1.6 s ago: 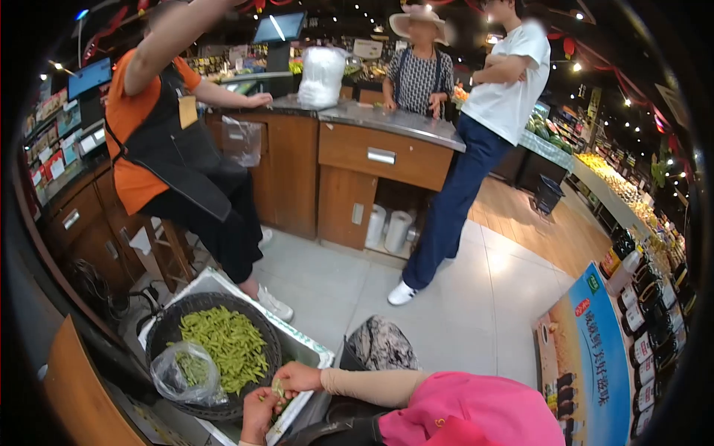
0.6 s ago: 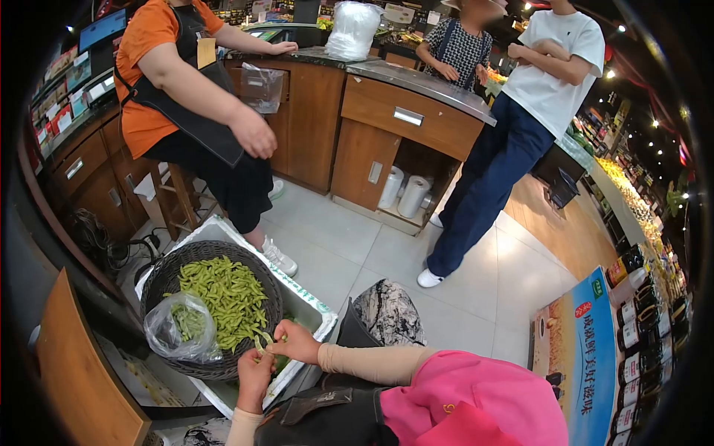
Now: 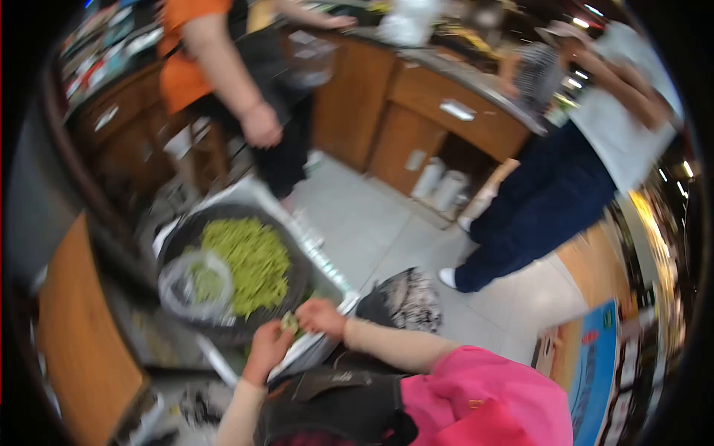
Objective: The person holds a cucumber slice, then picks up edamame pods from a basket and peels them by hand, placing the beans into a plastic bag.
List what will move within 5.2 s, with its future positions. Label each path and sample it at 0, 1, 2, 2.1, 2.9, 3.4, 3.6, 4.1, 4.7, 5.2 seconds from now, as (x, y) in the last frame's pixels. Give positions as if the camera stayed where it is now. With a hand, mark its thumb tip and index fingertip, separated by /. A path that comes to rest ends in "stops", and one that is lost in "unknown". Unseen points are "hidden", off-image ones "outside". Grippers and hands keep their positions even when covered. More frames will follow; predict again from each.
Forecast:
green edamame pod: (289, 323) (279, 320) (291, 339) (293, 341) (302, 337) (298, 329) (294, 331) (290, 333) (282, 332) (283, 327)
left hand: (291, 331)/(288, 333) (272, 335)/(267, 325) (293, 335)/(288, 335) (294, 333)/(291, 338) (305, 339)/(306, 340) (300, 335)/(304, 339) (295, 336)/(300, 342) (288, 334)/(295, 342) (279, 329)/(281, 335) (282, 332)/(283, 329)
right hand: (298, 317)/(296, 316) (278, 388)/(251, 396) (409, 369)/(366, 361) (502, 367)/(498, 389) (299, 325)/(300, 326) (297, 325)/(299, 328) (291, 326)/(295, 328) (286, 324)/(289, 329) (279, 324)/(282, 326) (283, 319)/(281, 321)

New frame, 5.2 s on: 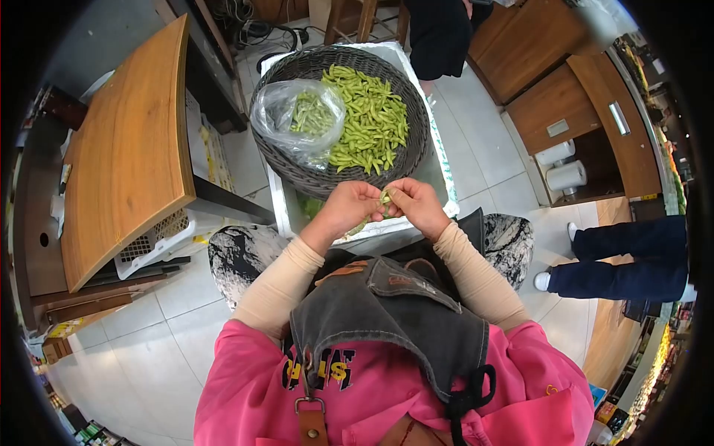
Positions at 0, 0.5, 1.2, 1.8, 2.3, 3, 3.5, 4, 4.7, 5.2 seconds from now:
left hand: (382, 204)/(384, 202) (378, 203)/(382, 201) (384, 208)/(384, 213) (391, 205)/(391, 214) (392, 202)/(393, 205) (369, 233)/(372, 230) (333, 213)/(331, 211) (368, 221)/(361, 217) (355, 169)/(354, 167) (342, 157)/(344, 156)
right hand: (391, 191)/(385, 193) (385, 198)/(385, 198) (415, 189)/(408, 185) (402, 208)/(399, 212) (416, 211)/(409, 211) (417, 226)/(415, 232) (417, 230)/(419, 235) (415, 231)/(414, 234) (409, 205)/(401, 210) (336, 83)/(326, 98)

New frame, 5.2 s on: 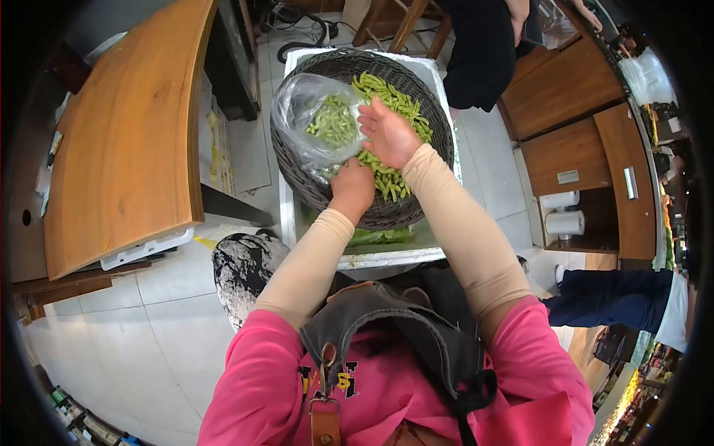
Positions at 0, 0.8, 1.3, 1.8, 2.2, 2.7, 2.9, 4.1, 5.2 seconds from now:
green edamame pod: hidden (397, 171) (453, 251) (436, 275) (439, 266) (439, 265) (441, 269) (441, 254) (434, 251)
left hand: (363, 180)/(364, 179) (397, 169)/(396, 174) (452, 256)/(448, 257) (439, 277)/(438, 280) (443, 269)/(441, 273) (440, 262)/(441, 271) (441, 262)/(442, 272) (433, 256)/(432, 260) (429, 251)/(429, 255)
right hand: (377, 102)/(360, 114) (407, 170)/(407, 166) (457, 249)/(451, 245) (442, 268)/(441, 266) (444, 258)/(443, 258) (449, 261)/(445, 259) (453, 264)/(447, 264) (445, 252)/(440, 261) (437, 257)/(435, 256)

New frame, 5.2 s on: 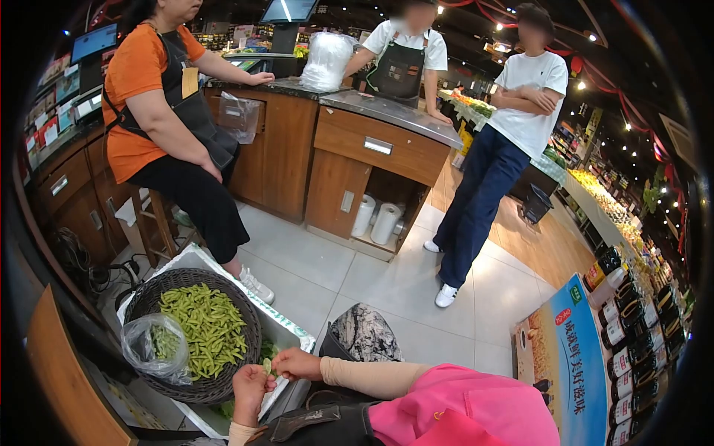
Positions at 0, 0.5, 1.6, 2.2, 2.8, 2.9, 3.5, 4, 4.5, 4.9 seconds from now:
green edamame pod: hidden hidden hidden hidden hidden hidden (224, 371) (266, 385) (272, 386) (264, 387)
left hand: (264, 370)/(267, 372) (263, 369)/(268, 369) (245, 395)/(244, 396) (240, 416)/(239, 413) (242, 404)/(239, 401) (245, 402)/(238, 399) (229, 378)/(221, 370) (262, 388)/(267, 389) (273, 390)/(280, 391) (267, 387)/(273, 393)
right hand: (274, 368)/(273, 368) (268, 371)/(278, 373) (273, 365)/(273, 371) (173, 348)/(168, 342) (187, 336)/(186, 330) (186, 335)/(186, 330) (232, 368)/(234, 366) (268, 383)/(268, 383) (273, 387)/(276, 386) (267, 385)/(271, 383)

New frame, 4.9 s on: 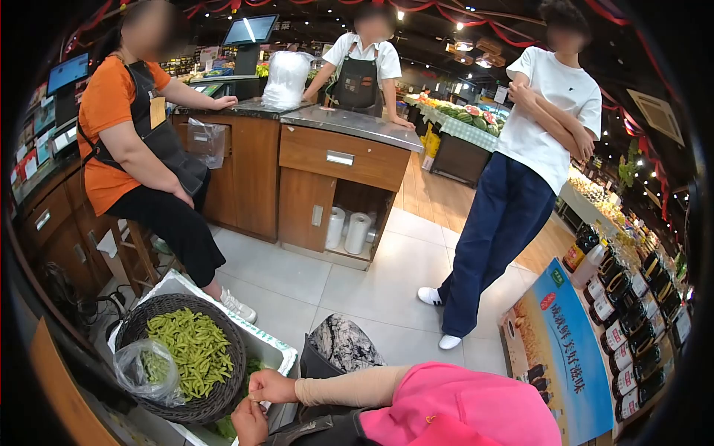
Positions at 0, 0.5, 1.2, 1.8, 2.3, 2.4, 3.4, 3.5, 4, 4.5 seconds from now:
green edamame pod: (250, 399) (251, 400) (247, 397) (241, 396) (236, 405) (234, 405) hidden hidden hidden hidden
green edamame pod: hidden hidden hidden hidden hidden hidden hidden (197, 376) (206, 393) (235, 402)
left hand: (253, 399)/(260, 405) (248, 399)/(259, 404) (249, 399)/(256, 400) (242, 404)/(247, 403) (239, 407)/(245, 413) (236, 407)/(243, 414) (223, 427)/(224, 429) (223, 422)/(224, 425) (205, 399)/(215, 401) (237, 407)/(241, 407)
right hand: (252, 396)/(256, 395) (249, 394)/(252, 395) (245, 396)/(250, 395) (243, 389)/(239, 388) (239, 404)/(238, 402) (238, 407)/(238, 406) (184, 366)/(187, 363) (196, 375)/(198, 370) (207, 386)/(202, 386) (231, 396)/(231, 397)

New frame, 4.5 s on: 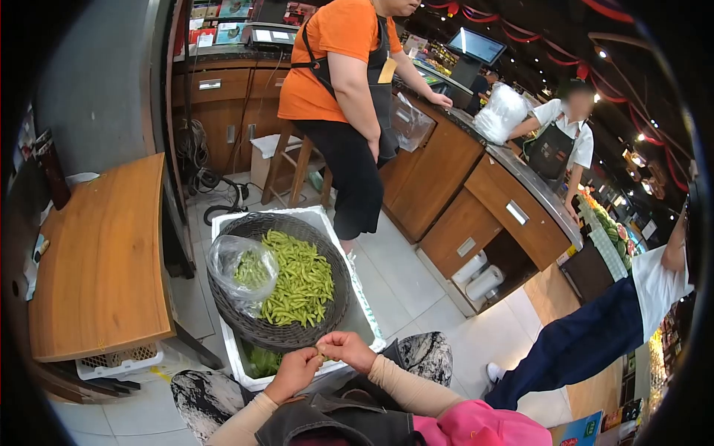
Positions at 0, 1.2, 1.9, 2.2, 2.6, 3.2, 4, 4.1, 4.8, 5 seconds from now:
green edamame pod: (320, 353) (333, 360) (337, 366) (334, 360) (329, 351) (318, 358) (318, 351) (319, 350) (317, 343) (316, 345)
left hand: (320, 359)/(320, 361) (330, 357)/(333, 364) (334, 357)/(339, 367) (330, 351)/(335, 361) (326, 348)/(330, 353) (315, 349)/(320, 354) (313, 351)/(316, 349) (315, 352)/(318, 348) (312, 351)/(313, 346) (311, 354)/(310, 349)
right hand: (321, 346)/(318, 347) (331, 348)/(330, 351) (336, 354)/(337, 356) (335, 348)/(335, 352) (332, 346)/(329, 344) (322, 349)/(321, 346) (318, 348)/(317, 346) (321, 347)/(318, 344) (317, 350)/(318, 350) (314, 352)/(313, 351)

